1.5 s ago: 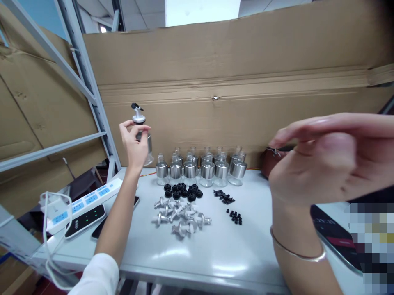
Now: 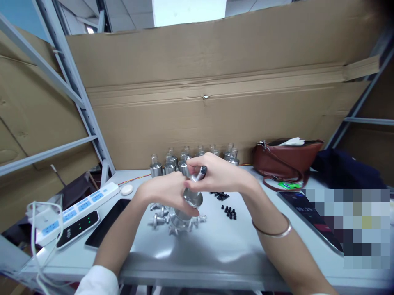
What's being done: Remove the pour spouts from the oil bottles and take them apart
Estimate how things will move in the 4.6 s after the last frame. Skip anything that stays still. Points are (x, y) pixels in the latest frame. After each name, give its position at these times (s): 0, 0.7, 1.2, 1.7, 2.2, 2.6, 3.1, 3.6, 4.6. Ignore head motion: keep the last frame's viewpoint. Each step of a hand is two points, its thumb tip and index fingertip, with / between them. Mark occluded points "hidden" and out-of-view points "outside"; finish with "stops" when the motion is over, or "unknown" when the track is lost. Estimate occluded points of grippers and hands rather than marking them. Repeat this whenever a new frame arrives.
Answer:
glass oil bottle with steel sleeve: (188, 206) (185, 207) (200, 196) (195, 212) (195, 208) (201, 212) (203, 219) (147, 163) (159, 160)
silver pour spout body: (197, 177) (196, 175) (209, 166) (202, 176) (204, 166) (211, 171) (214, 160) (268, 125) (255, 129)
black round spout stopper: hidden hidden hidden hidden (203, 174) (211, 179) (214, 168) (269, 133) (255, 135)
black spout flip cap: (203, 170) (199, 160) (214, 153) (209, 162) (209, 149) (209, 153) hidden hidden hidden
left hand: (196, 214)/(181, 198) (206, 203)/(202, 189) (218, 168)/(214, 176) (198, 178)/(206, 193) (218, 193)/(208, 187) (232, 201)/(218, 193) (232, 222)/(220, 204) (156, 146)/(151, 146) (167, 157)/(151, 145)
right hand: (189, 185)/(197, 180) (184, 158)/(195, 169) (194, 148)/(209, 161) (190, 155)/(207, 167) (192, 143)/(207, 159) (191, 157)/(209, 165) (194, 146)/(208, 157) (253, 108)/(260, 128) (246, 107)/(241, 129)

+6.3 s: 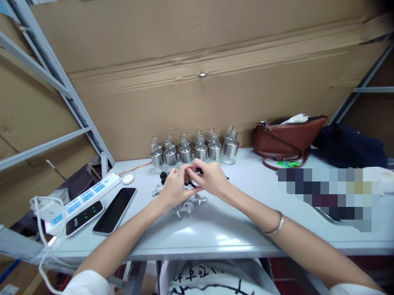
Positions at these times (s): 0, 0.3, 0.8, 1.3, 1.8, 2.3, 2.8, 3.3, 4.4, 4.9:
silver pour spout body: (193, 179) (193, 186) (194, 186) (198, 190) (202, 194) (202, 193) (198, 196) (200, 198) (190, 184) (193, 179)
black round spout stopper: hidden (191, 192) (191, 191) (196, 198) (200, 201) (200, 199) (193, 204) (196, 206) (185, 186) (192, 187)
black spout flip cap: (199, 171) (200, 178) (201, 179) (203, 183) (207, 174) (211, 167) (214, 160) (218, 170) hidden hidden
left hand: (200, 185)/(192, 169) (199, 194)/(196, 184) (197, 197)/(196, 192) (206, 201)/(196, 196) (208, 206)/(203, 202) (203, 204)/(204, 202) (200, 206)/(199, 196) (199, 206)/(201, 202) (184, 178)/(190, 192) (196, 194)/(193, 182)
right hand: (188, 169)/(193, 173) (194, 184)/(192, 176) (199, 191)/(194, 173) (203, 197)/(194, 175) (205, 192)/(205, 187) (206, 189)/(205, 190) (211, 151)/(218, 161) (217, 166)/(219, 171) (198, 176)/(194, 180) (199, 172)/(196, 178)

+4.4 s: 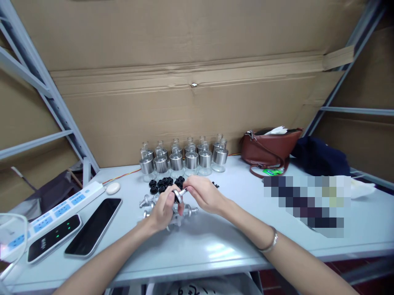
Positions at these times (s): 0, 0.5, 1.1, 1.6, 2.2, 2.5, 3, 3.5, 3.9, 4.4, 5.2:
silver pour spout body: (180, 195) (184, 190) (185, 191) (182, 190) (184, 189) (187, 191) (191, 192) stops
black round spout stopper: (175, 197) (182, 199) (179, 196) (174, 188) (175, 188) (179, 191) (182, 191) stops
small black spout plug: hidden hidden hidden hidden (216, 183) (220, 194) (219, 194) hidden hidden hidden hidden
left hand: (174, 189)/(181, 204) (187, 206)/(184, 193) (187, 202)/(185, 187) (176, 191)/(178, 183) (181, 194)/(179, 183) (184, 197)/(182, 185) (187, 200)/(186, 187) stops
right hand: (189, 187)/(185, 191) (190, 182)/(187, 189) (190, 182)/(194, 193) (191, 186)/(189, 191) (218, 184)/(217, 185) (225, 196)/(222, 193) (222, 194)/(222, 198) (220, 192)/(216, 196) (221, 194)/(214, 199) (231, 211)/(216, 198) (223, 209)/(212, 206)

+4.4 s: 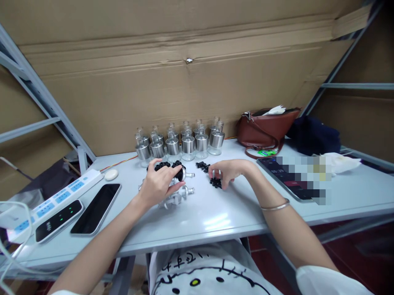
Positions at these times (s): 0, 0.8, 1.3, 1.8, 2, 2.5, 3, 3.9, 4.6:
silver pour spout body: (187, 175) (188, 175) (188, 175) (187, 176) (186, 177) (183, 178) (180, 187) (185, 197) (179, 180)
black round spout stopper: (179, 174) (180, 174) (180, 174) (179, 175) (179, 176) (176, 176) (176, 183) (180, 197) (175, 180)
left hand: (184, 180)/(182, 169) (184, 181)/(183, 169) (184, 181)/(184, 169) (185, 182)/(181, 171) (186, 184)/(180, 173) (181, 182)/(177, 175) (178, 188)/(179, 184) (178, 199)/(176, 193) (175, 179)/(171, 176)
right hand: (225, 190)/(212, 179) (218, 188)/(208, 186) (212, 188)/(209, 186) (204, 174)/(207, 174) (199, 168)/(204, 170) (178, 179)/(184, 184) (179, 185)/(188, 192) (186, 196)/(191, 203) (179, 183)/(187, 190)

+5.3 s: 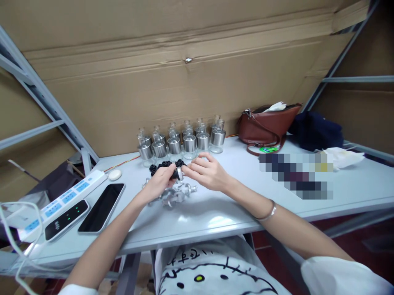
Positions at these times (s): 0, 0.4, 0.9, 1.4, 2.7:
silver pour spout body: (180, 173) (182, 168) (183, 167) (188, 170) (194, 148)
black round spout stopper: (175, 173) (179, 169) (177, 167) (181, 169) (152, 165)
left hand: (179, 162)/(171, 180) (181, 166)/(179, 175) (180, 171)/(177, 166) (178, 173)/(183, 166) (151, 164)/(155, 163)
right hand: (188, 172)/(181, 173) (192, 165)/(183, 166) (186, 168)/(186, 167) (185, 173)/(187, 177) (204, 151)/(197, 147)

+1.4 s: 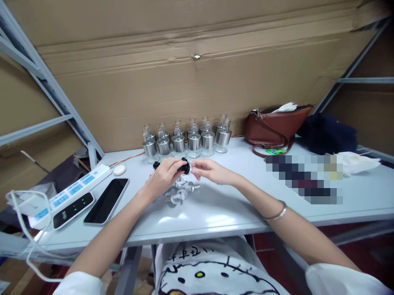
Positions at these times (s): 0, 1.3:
silver pour spout body: (192, 168) (199, 146)
black round spout stopper: (185, 167) (156, 161)
left hand: (182, 171)/(188, 164) (155, 161)/(159, 160)
right hand: (189, 171)/(190, 175) (209, 149)/(202, 145)

